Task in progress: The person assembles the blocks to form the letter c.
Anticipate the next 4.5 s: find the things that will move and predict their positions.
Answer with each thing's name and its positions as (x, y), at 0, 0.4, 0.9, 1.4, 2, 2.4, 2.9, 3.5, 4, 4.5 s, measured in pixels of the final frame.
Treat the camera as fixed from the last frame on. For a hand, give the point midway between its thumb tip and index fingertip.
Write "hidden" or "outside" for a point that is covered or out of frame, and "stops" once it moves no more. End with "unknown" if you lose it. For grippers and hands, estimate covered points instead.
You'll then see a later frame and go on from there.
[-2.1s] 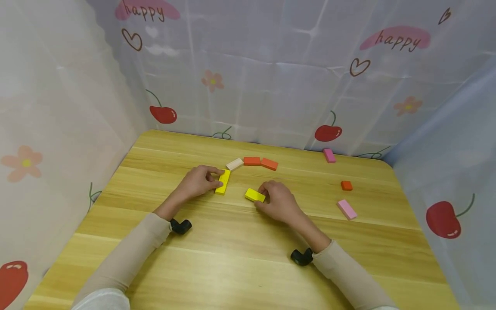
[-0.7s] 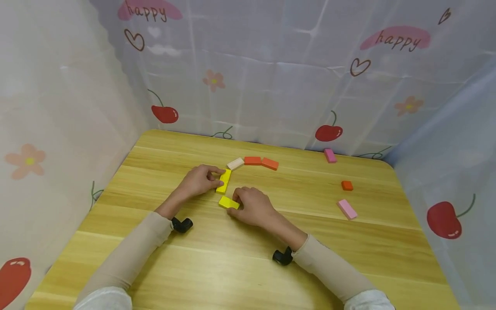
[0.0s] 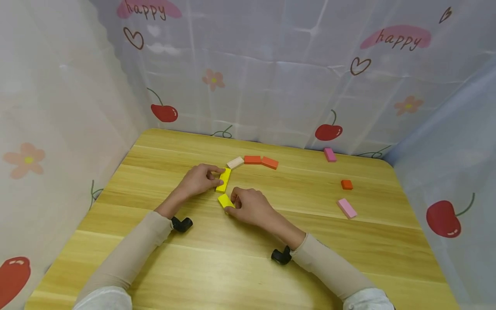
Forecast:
right hand: (231, 207) (229, 206) (229, 205) (230, 204) (251, 202) (280, 203) (316, 203) (348, 209) stops

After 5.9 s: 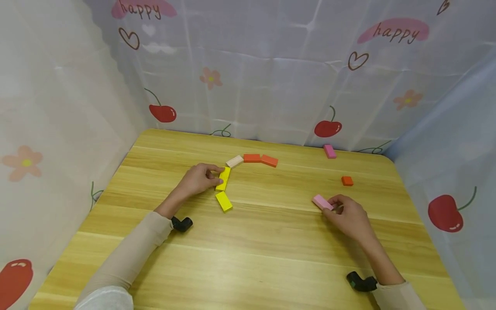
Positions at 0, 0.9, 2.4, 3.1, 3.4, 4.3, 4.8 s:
light pink block: (323, 203) (305, 202) (269, 205) (255, 209) (250, 210) (243, 212) (241, 213)
right hand: (327, 207) (311, 207) (275, 209) (262, 212) (258, 213) (249, 215) (247, 216)

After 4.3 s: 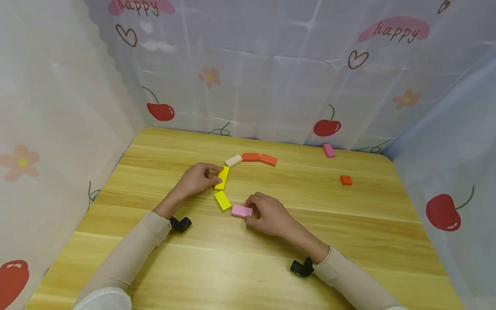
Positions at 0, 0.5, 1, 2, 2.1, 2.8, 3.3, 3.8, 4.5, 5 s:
right hand: (248, 214) (246, 215) (245, 215) (311, 172) (316, 168) (338, 152) (333, 155) (334, 156) (335, 155) (328, 156)

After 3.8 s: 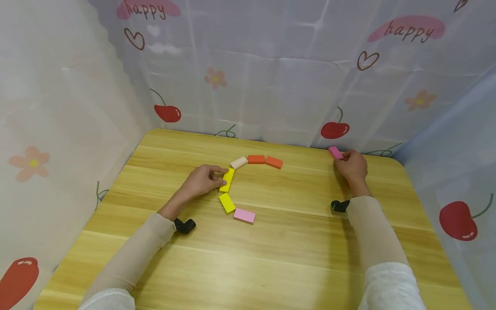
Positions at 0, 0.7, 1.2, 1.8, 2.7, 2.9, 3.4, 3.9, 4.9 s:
dark pink block: (336, 153) (336, 153) (330, 155) (324, 160) (313, 168) (311, 171) (301, 179) (297, 184) (285, 201)
right hand: (342, 159) (343, 158) (336, 159) (332, 164) (323, 172) (319, 174) (311, 181) (307, 187) (295, 202)

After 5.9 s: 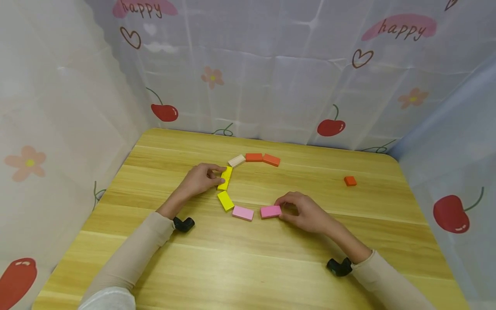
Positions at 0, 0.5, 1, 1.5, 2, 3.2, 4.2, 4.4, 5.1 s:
right hand: (279, 212) (275, 213) (274, 214) (273, 214) (282, 210) (352, 180) (353, 182) (351, 181) (344, 183)

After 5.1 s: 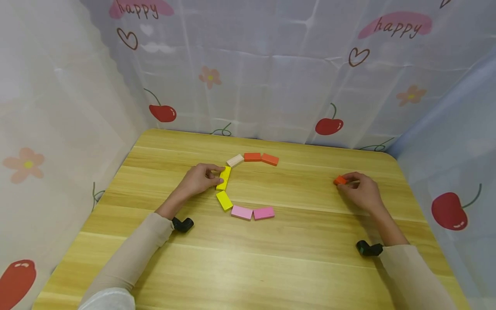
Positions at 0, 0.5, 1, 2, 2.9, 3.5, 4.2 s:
small orange square block: (340, 181) (333, 184) (322, 187) (302, 197) (288, 203) (281, 204) (279, 206)
right hand: (342, 182) (336, 185) (325, 188) (306, 199) (291, 204) (283, 206) (279, 207)

